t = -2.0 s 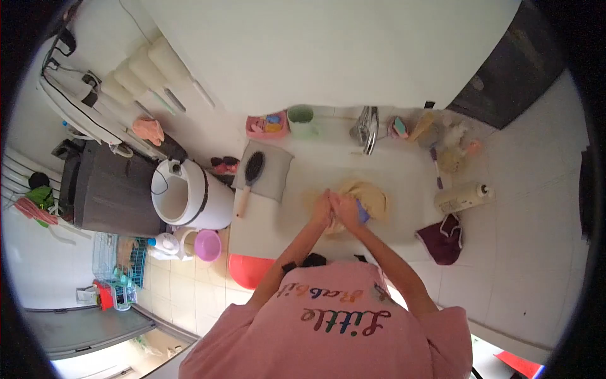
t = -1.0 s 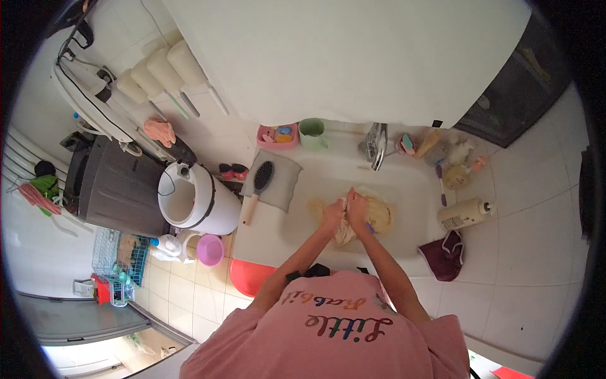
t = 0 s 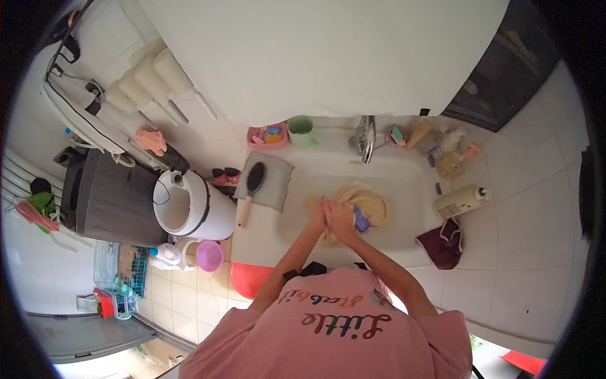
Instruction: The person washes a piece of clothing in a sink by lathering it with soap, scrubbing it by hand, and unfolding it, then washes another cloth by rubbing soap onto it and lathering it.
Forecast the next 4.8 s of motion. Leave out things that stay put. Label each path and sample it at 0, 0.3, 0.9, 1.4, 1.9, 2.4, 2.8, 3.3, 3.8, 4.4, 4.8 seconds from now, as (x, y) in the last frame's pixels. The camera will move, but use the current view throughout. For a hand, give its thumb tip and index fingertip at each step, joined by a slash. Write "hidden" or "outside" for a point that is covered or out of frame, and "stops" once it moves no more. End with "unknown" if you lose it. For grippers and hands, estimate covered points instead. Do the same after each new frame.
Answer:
pale yellow garment: (362, 203) (362, 202) (348, 217) (365, 204) (367, 203) (369, 205) (367, 205) (351, 211) (344, 213) (360, 203) (359, 203)
left hand: (328, 199)/(334, 204) (328, 200)/(334, 199) (338, 194)/(344, 199) (327, 194)/(334, 195) (327, 192)/(331, 198) (336, 192)/(335, 199) (327, 195)/(327, 202) (341, 223)/(340, 214) (327, 200)/(333, 202) (324, 194)/(338, 196) (323, 197)/(336, 198)
right hand: (329, 199)/(337, 206) (333, 203)/(337, 202) (348, 184)/(350, 191) (331, 198)/(337, 202) (339, 185)/(336, 196) (336, 187)/(338, 194) (333, 190)/(337, 198) (346, 186)/(352, 196) (347, 214)/(343, 212) (326, 207)/(330, 203) (322, 211)/(324, 209)

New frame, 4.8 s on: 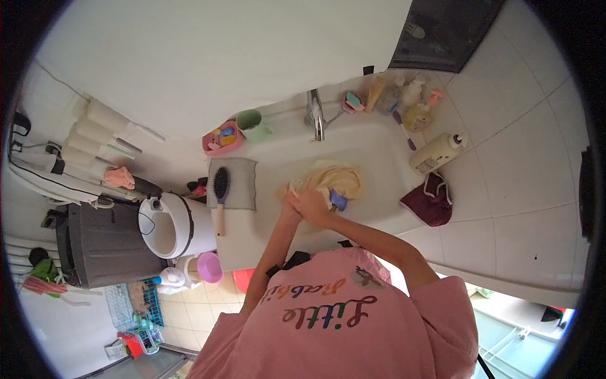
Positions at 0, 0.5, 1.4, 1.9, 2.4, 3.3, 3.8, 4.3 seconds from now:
pale yellow garment: (330, 180) (338, 180) (333, 180) (314, 196) (319, 183) (333, 180) (330, 182) (316, 187)
left hand: (292, 184)/(306, 181) (292, 180)/(306, 177) (290, 182)/(303, 182) (291, 181)/(305, 183) (274, 192)/(285, 193) (288, 184)/(296, 179) (295, 185)/(294, 184) (289, 199)/(293, 198)
right hand: (294, 198)/(297, 195) (297, 183)/(303, 188) (290, 188)/(299, 190) (304, 178)/(311, 170) (282, 215)/(274, 203) (287, 183)/(297, 180) (295, 190)/(300, 188) (326, 146)/(324, 161)

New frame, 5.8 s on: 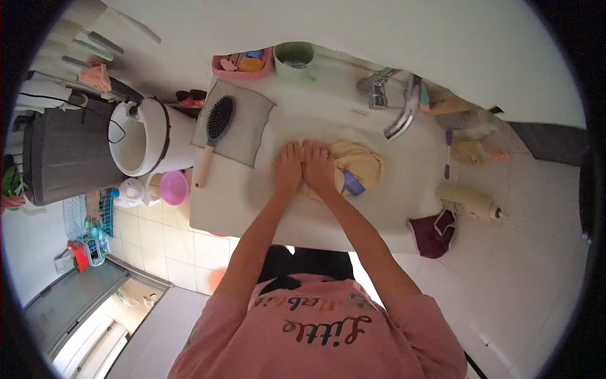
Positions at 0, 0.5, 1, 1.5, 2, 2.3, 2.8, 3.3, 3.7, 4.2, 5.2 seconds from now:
pale yellow garment: (343, 161) (318, 170) (331, 166) (326, 170) (328, 170) (326, 175) (342, 169) (330, 174) (324, 177) (329, 178) (339, 177)
blue soap bar: (353, 183) (353, 183) (349, 170) (341, 112) (327, 100) (327, 100) (297, 141) (342, 99) (364, 91) (364, 91) (328, 145)
left hand: (301, 160)/(297, 146) (294, 138)/(291, 137) (322, 166)/(314, 137) (317, 173)/(305, 148) (322, 173)/(315, 148) (326, 160)/(313, 144) (321, 169)/(317, 160) (317, 180)/(321, 164) (311, 177)/(298, 167) (307, 188)/(295, 186) (302, 146)/(303, 139)
right hand: (305, 162)/(308, 142) (318, 141)/(319, 136) (343, 178)/(346, 164) (336, 103)/(330, 106) (333, 163)/(344, 146) (333, 157)/(340, 141) (299, 149)/(297, 131) (325, 92)/(323, 97) (325, 127)/(330, 117) (343, 178)/(349, 169) (346, 198)/(348, 189)

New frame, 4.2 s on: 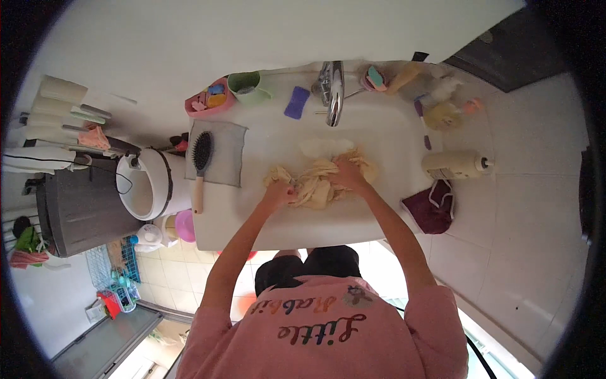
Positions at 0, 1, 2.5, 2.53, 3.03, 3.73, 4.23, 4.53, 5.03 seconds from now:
pale yellow garment: (318, 181) (327, 178) (322, 177) (325, 177) (344, 154) (354, 127) (322, 157) (326, 166) (326, 167)
blue soap bar: (296, 102) (294, 149) (293, 91) stops
left hand: (299, 195)/(289, 196) (287, 159)/(287, 152) (303, 177)/(307, 167) (305, 177)/(308, 168) (311, 171)/(315, 161) (235, 111)/(246, 87) (264, 151)/(267, 140) (299, 178)/(295, 170) (298, 171)/(304, 171)
right hand: (331, 178)/(336, 168) (339, 196)/(340, 187) (343, 178)/(343, 161) (347, 174)/(347, 158) (380, 145)/(376, 126) (451, 113)/(454, 86) (365, 163)/(372, 148) (327, 198)/(329, 189) (310, 188)/(318, 183)

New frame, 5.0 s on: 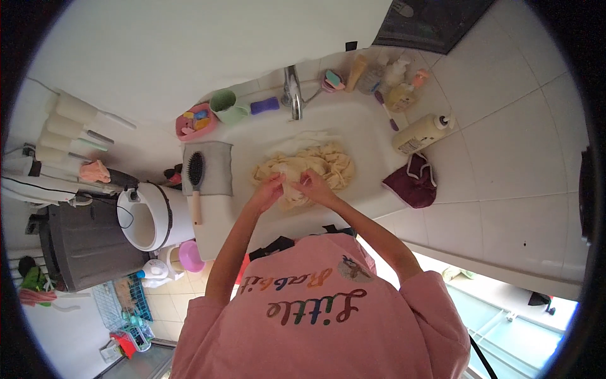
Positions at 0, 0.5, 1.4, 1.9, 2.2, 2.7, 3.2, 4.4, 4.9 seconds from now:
pale yellow garment: (305, 166) (304, 166) (300, 167) (295, 176) (305, 172) (305, 166) (290, 169) stops
left hand: (281, 174)/(287, 173) (288, 182)/(293, 179) (286, 183)/(291, 181) (275, 195)/(278, 190) (264, 186)/(273, 184) (288, 162)/(296, 165) (246, 158)/(257, 155) (290, 185)/(276, 178) (269, 188)/(272, 186)
right hand: (294, 187)/(301, 182) (294, 183)/(296, 182) (296, 180)/(296, 177) (299, 178)/(301, 174) (352, 145)/(353, 147) (295, 187)/(288, 185) (301, 175)/(304, 148) (315, 155)/(304, 158) (324, 140)/(312, 147)

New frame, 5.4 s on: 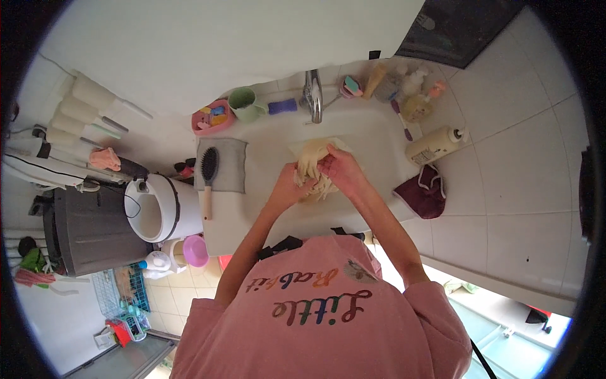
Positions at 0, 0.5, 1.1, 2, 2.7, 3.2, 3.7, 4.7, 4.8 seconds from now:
pale yellow garment: (312, 169) (306, 170) (304, 171) (303, 171) (299, 176) (291, 178) (293, 167) (287, 154) (289, 155)
left hand: (308, 179)/(300, 167) (289, 154)/(293, 158) (274, 171)/(269, 154) (282, 149)/(291, 150) (299, 173)/(291, 166) (273, 180)/(275, 175) (231, 162)/(231, 158) (230, 146)/(228, 125) (224, 150)/(215, 128)
right hand: (332, 144)/(323, 147) (316, 170)/(321, 151) (331, 153)/(332, 147) (319, 179)/(318, 173) (294, 155)/(295, 155) (305, 180)/(309, 170) (335, 142)/(332, 136) (329, 146)/(317, 148) (333, 146)/(328, 148)

